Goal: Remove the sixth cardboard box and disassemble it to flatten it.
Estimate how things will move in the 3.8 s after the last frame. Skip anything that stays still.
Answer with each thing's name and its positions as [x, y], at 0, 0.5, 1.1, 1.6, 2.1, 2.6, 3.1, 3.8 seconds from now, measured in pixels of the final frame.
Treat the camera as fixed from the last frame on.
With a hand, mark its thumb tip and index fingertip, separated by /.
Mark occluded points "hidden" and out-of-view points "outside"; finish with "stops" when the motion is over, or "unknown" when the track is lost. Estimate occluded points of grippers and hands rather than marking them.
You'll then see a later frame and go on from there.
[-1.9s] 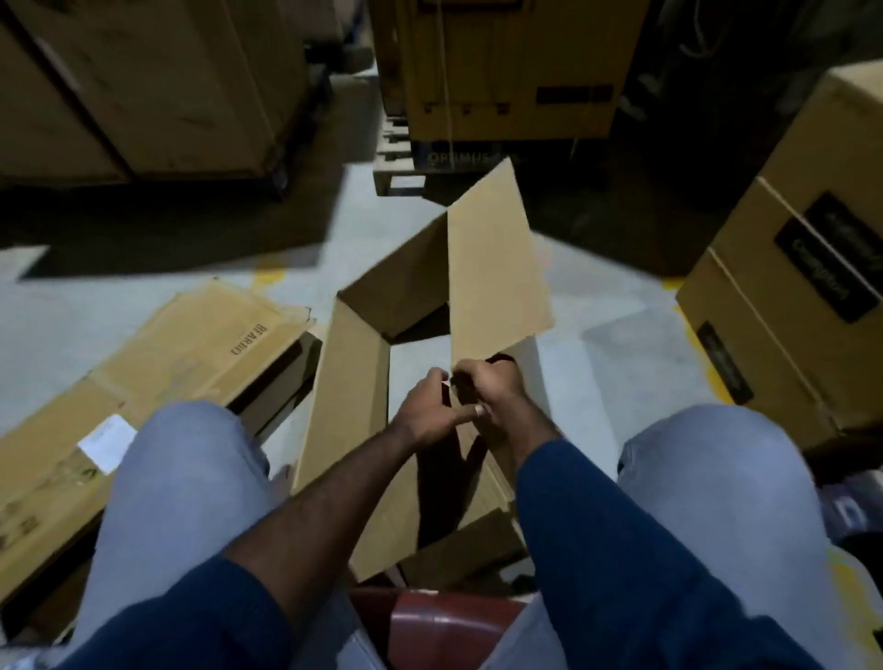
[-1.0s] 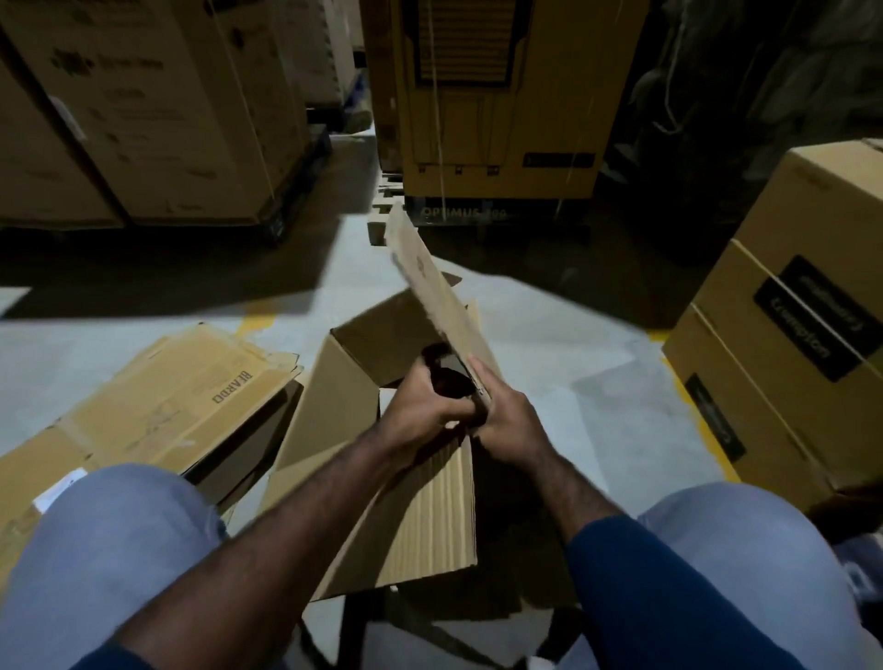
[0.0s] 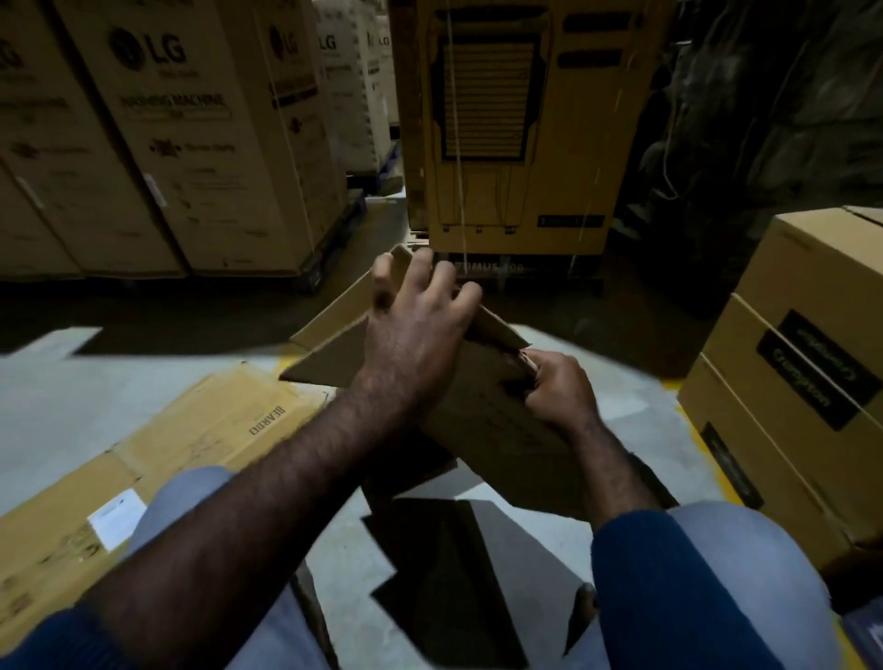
tan AGARO cardboard box: [462, 394] [465, 417] [483, 404] [497, 417] [492, 424] [488, 425] [498, 437] [513, 450]
left hand: [466, 335]/[473, 273] [506, 311]/[509, 303] [423, 355]/[426, 336] [481, 383]/[486, 377] [442, 381]/[439, 368] [478, 383]/[471, 376] [490, 371]/[494, 366] [423, 478]/[432, 504]
right hand: [523, 399]/[505, 373] [505, 363]/[506, 329] [551, 371]/[561, 313] [485, 373]/[483, 353] [575, 380]/[555, 359] [553, 375]/[542, 364] [502, 377]/[507, 371] [542, 377]/[538, 360]

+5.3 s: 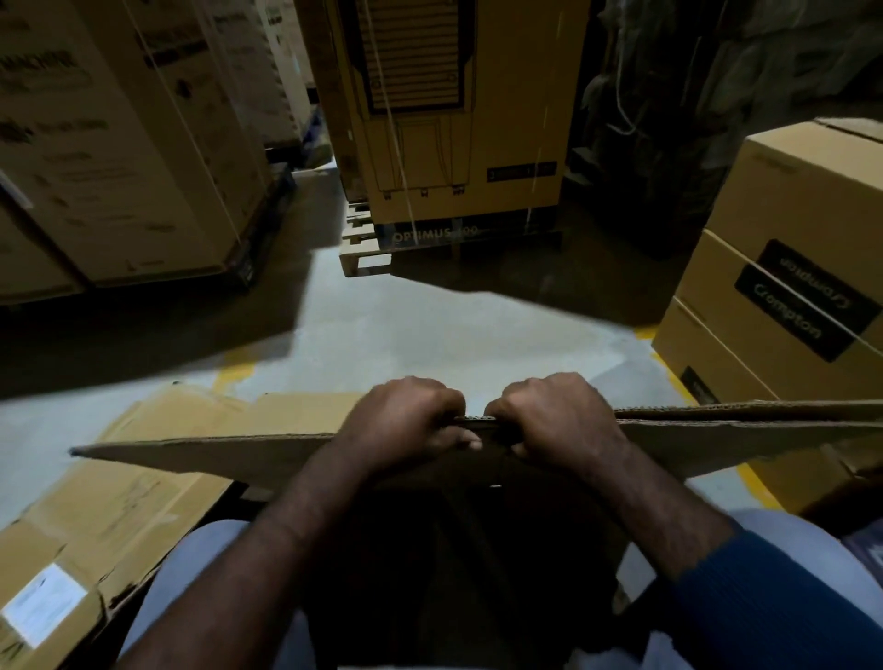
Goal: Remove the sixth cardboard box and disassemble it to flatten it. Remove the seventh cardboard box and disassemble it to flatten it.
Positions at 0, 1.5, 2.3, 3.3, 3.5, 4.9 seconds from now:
tan AGARO cardboard box: [483, 483] [487, 481] [443, 450] [363, 451] [281, 451] outside
left hand: [476, 440]/[451, 421] [475, 432]/[448, 396] [446, 384]/[403, 379] [352, 375]/[326, 378] [261, 389]/[235, 385] [73, 566]/[74, 553]
right hand: [505, 437]/[494, 416] [499, 407]/[490, 394] [465, 378]/[491, 308] [360, 384]/[366, 358] [282, 385]/[285, 360] [134, 543]/[113, 529]

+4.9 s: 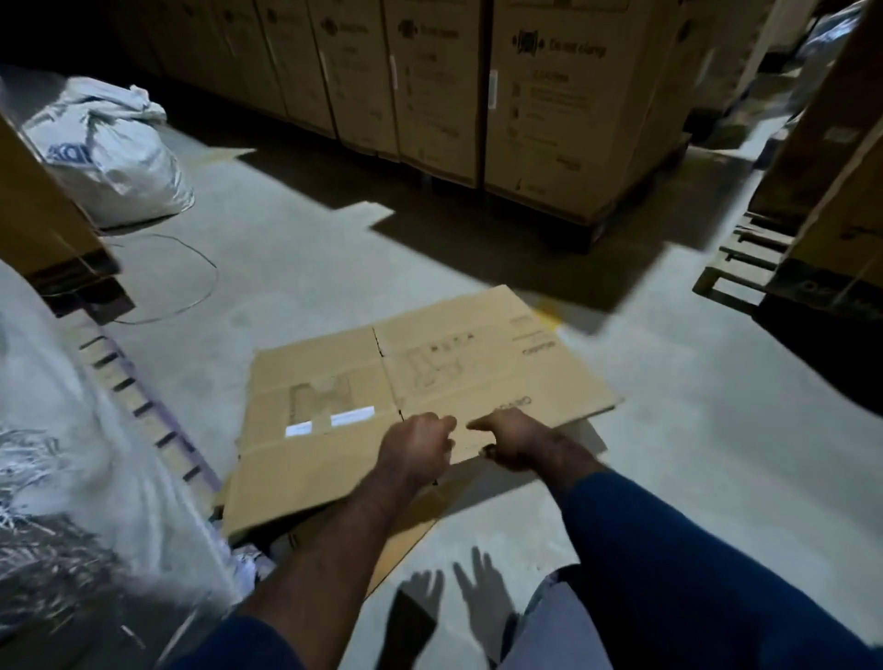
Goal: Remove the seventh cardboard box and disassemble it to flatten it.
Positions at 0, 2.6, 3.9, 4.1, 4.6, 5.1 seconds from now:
tan AGARO cardboard box: [407, 394] hidden [428, 405] stops

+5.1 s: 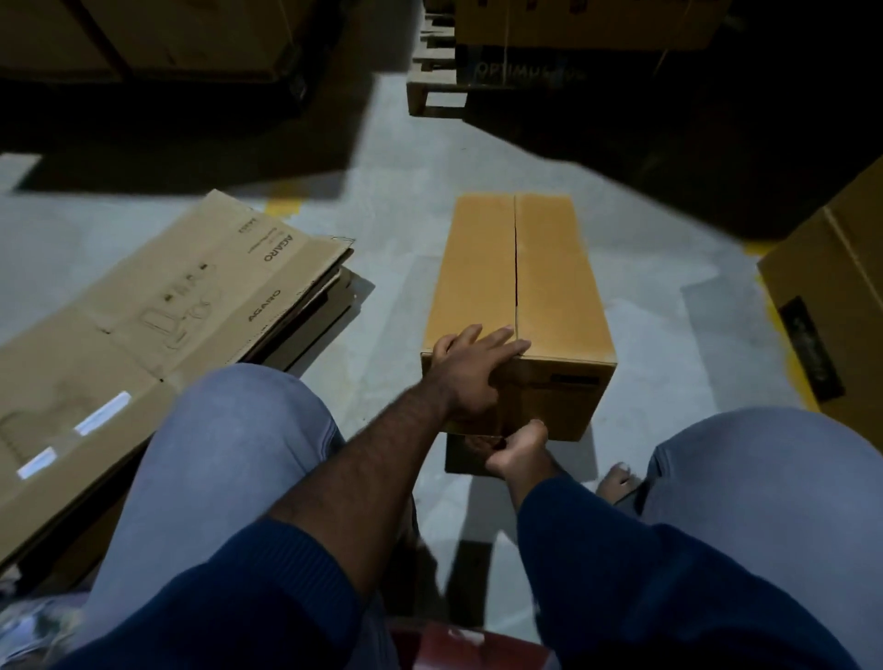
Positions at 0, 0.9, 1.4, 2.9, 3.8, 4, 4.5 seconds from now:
brown Crompton cardboard box: [517, 311] [508, 337] [508, 358] [475, 366] [484, 359] [482, 356] [486, 366]
left hand: [485, 395]/[526, 340] [451, 442]/[429, 410] [463, 453]/[431, 419] [423, 413]/[406, 413] [436, 356]/[418, 361] [430, 322]/[420, 327] [431, 300]/[434, 299]
right hand: [529, 412]/[487, 411] [536, 420]/[549, 408] [534, 426]/[553, 447] [474, 407]/[467, 415] [445, 360]/[441, 370] [442, 321]/[439, 328] [447, 275]/[447, 281]

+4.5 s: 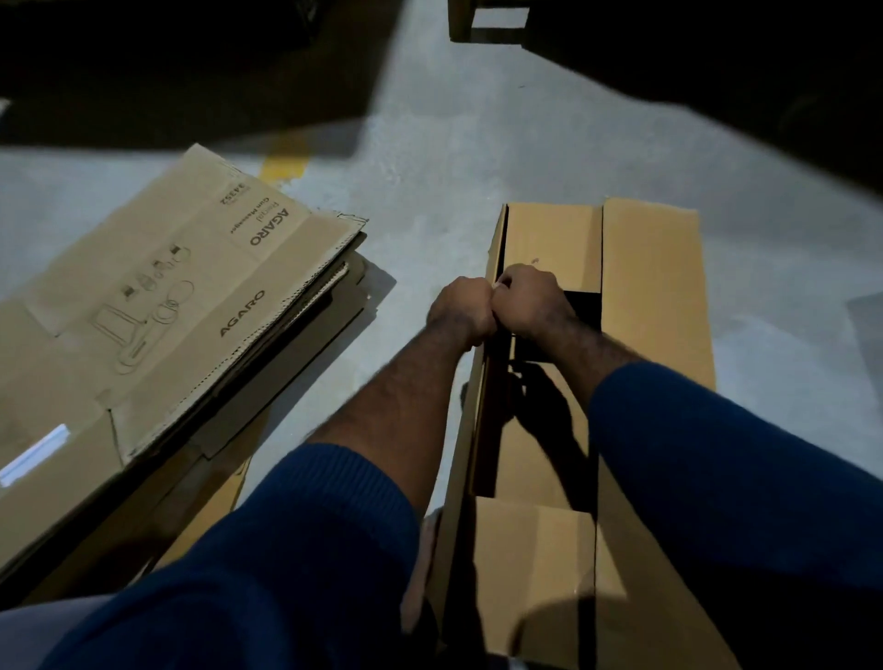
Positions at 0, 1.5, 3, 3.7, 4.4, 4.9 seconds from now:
brown Crompton cardboard box: [559, 435] [625, 504] [575, 432] [587, 428] [577, 428] [597, 455]
left hand: [476, 322]/[481, 324] [638, 665]/[615, 576] [606, 440]/[584, 408] [607, 363]/[594, 337] [598, 382]/[585, 362] [575, 525]/[561, 499]
right hand: [503, 286]/[501, 293] [713, 635]/[735, 587] [713, 403]/[727, 401] [710, 298]/[720, 302] [713, 283]/[724, 279] [573, 481]/[583, 496]

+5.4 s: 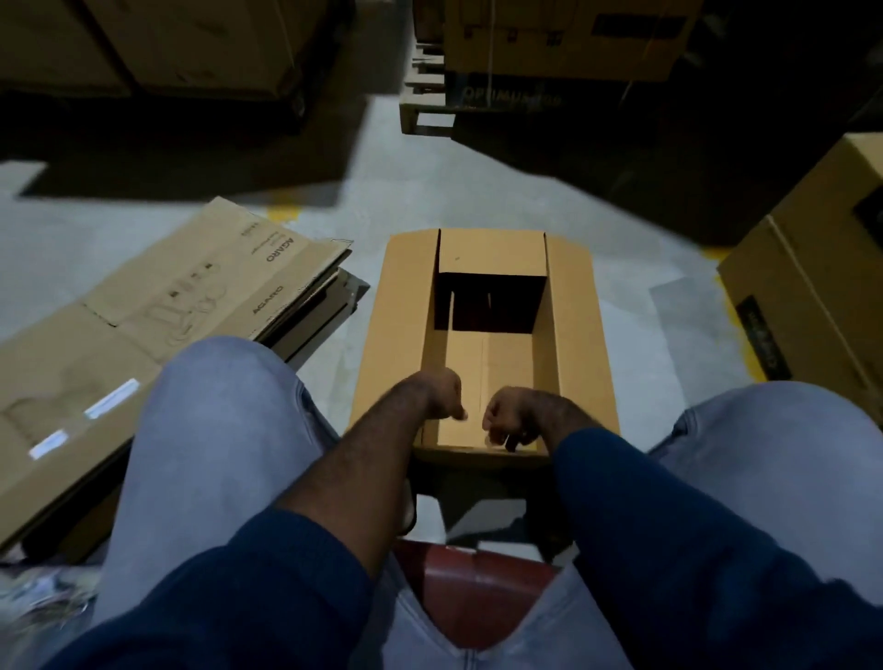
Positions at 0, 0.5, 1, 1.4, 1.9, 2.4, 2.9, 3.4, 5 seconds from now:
brown Crompton cardboard box: [487, 352] [488, 354] [484, 347] [487, 353] [491, 363] [494, 363] [484, 364] [491, 364] [470, 431]
left hand: [465, 416]/[454, 409] [459, 449]/[461, 449] [460, 446]/[461, 445] [467, 429]/[455, 395] [439, 385]/[410, 350] [440, 397]/[413, 347] [455, 357]/[424, 338] [435, 341]/[413, 324] [422, 378]/[406, 372]
right hand: [491, 439]/[491, 436] [485, 455]/[477, 441] [470, 445]/[472, 438] [487, 418]/[488, 423] [506, 381]/[525, 388] [470, 369]/[475, 381] [509, 357]/[492, 375] [533, 340]/[548, 329] [533, 399]/[545, 398]

